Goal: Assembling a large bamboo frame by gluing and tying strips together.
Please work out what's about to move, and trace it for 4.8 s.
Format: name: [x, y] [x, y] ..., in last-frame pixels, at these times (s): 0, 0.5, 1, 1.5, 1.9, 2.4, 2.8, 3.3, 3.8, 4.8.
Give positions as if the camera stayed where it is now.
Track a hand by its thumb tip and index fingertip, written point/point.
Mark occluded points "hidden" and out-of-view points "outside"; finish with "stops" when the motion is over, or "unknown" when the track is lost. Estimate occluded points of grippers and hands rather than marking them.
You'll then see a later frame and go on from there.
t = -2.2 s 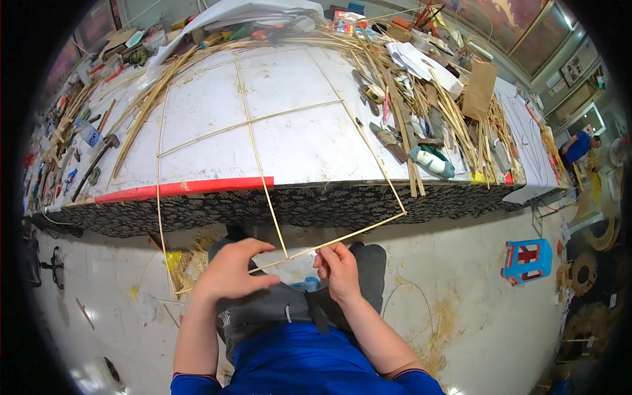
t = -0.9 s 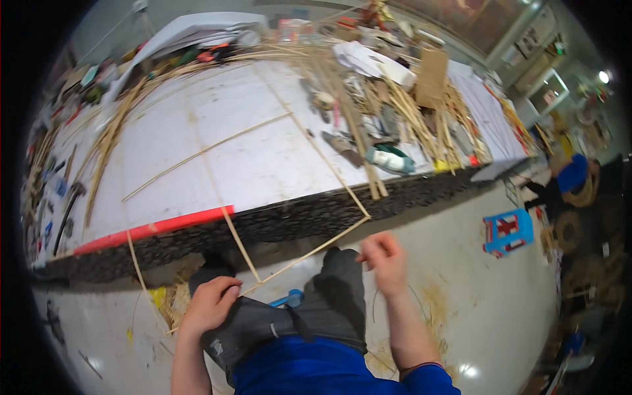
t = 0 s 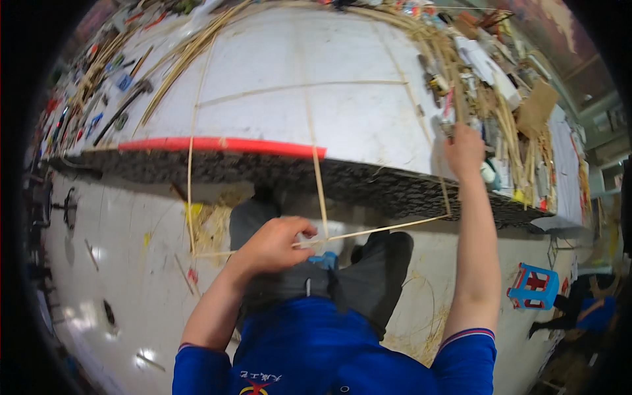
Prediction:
knife with wrapped handle: [449, 136] [365, 261] [341, 270] [337, 270] [337, 270] [333, 267] [361, 267] [467, 155] [446, 141] [446, 141]
left hand: [310, 252]/[311, 235] [321, 249]/[320, 233] [319, 241]/[318, 237] [319, 241]/[315, 238] [317, 240]/[316, 237] [319, 239]/[317, 237] [318, 235]/[318, 233] [275, 221]/[274, 223] [303, 214]/[305, 212] [305, 101]/[294, 101]
right hand: [453, 139]/[458, 133] [380, 273]/[381, 249] [352, 284]/[354, 265] [346, 283]/[348, 264] [346, 282]/[347, 262] [337, 281]/[341, 260] [367, 281]/[375, 258] [469, 166]/[478, 160] [363, 221]/[357, 199] [459, 254]/[446, 256]

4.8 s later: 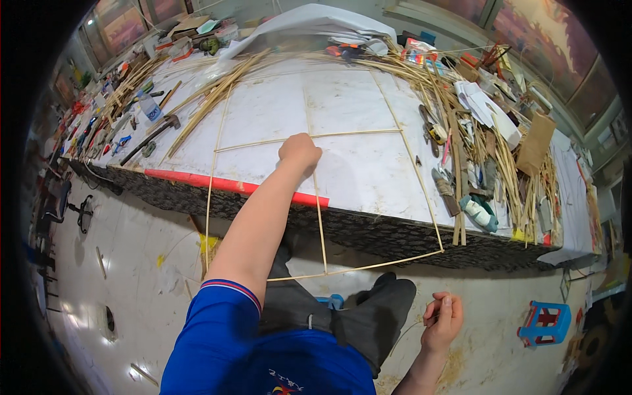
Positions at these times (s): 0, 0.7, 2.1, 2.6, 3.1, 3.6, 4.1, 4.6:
bamboo grid frame: [311, 136] [314, 133] [291, 148] [299, 194] [294, 208] [292, 209] [303, 210] [289, 210]
left hand: [317, 153]/[307, 152] [323, 139]/[323, 143] [278, 151]/[277, 146] [289, 195]/[286, 192] [287, 208]/[282, 205] [282, 210]/[282, 205] [290, 211]/[296, 207] [271, 211]/[274, 209]
right hand: [449, 296]/[437, 297] [459, 298]/[446, 298] [417, 311]/[405, 308] [381, 291]/[370, 293] [331, 221]/[326, 225] [317, 195]/[315, 203] [306, 190]/[307, 200] [313, 196]/[303, 206]

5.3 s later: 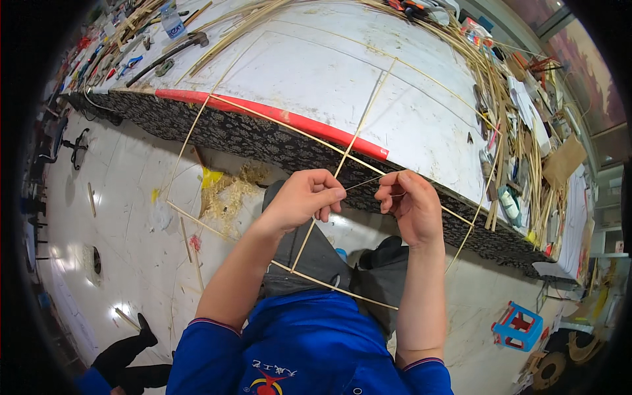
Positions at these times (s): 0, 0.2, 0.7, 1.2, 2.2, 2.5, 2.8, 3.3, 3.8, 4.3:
bamboo grid frame: [346, 154] [346, 154] [346, 154] [346, 154] [346, 154] [346, 154] [346, 154] [346, 154] [338, 157] [331, 167]
thin tying string: [363, 183] [372, 175] [377, 181] [381, 184] [376, 196] [369, 192] [363, 194] [345, 168] [334, 155] [329, 165]
left hand: [344, 192]/[342, 196] [361, 200]/[361, 204] [374, 205]/[377, 211] [375, 210]/[379, 221] [359, 212]/[360, 216] [357, 215]/[358, 221] [355, 222]/[353, 227] [330, 146]/[337, 145] [330, 140]/[328, 138] [335, 145]/[322, 154]
right hand: [404, 174]/[383, 180] [390, 188]/[369, 188] [390, 192]/[368, 182] [391, 190]/[368, 175] [369, 208]/[358, 204] [366, 209]/[360, 207] [361, 209]/[359, 210] [343, 179]/[344, 184] [334, 163]/[332, 162] [329, 169]/[326, 169]

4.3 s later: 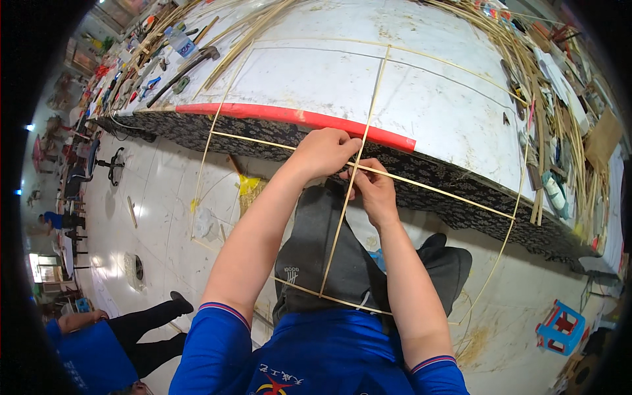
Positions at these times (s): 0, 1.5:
left hand: [356, 141]/[345, 151] [362, 156]/[351, 156]
right hand: [354, 167]/[351, 168] [368, 172]/[372, 175]

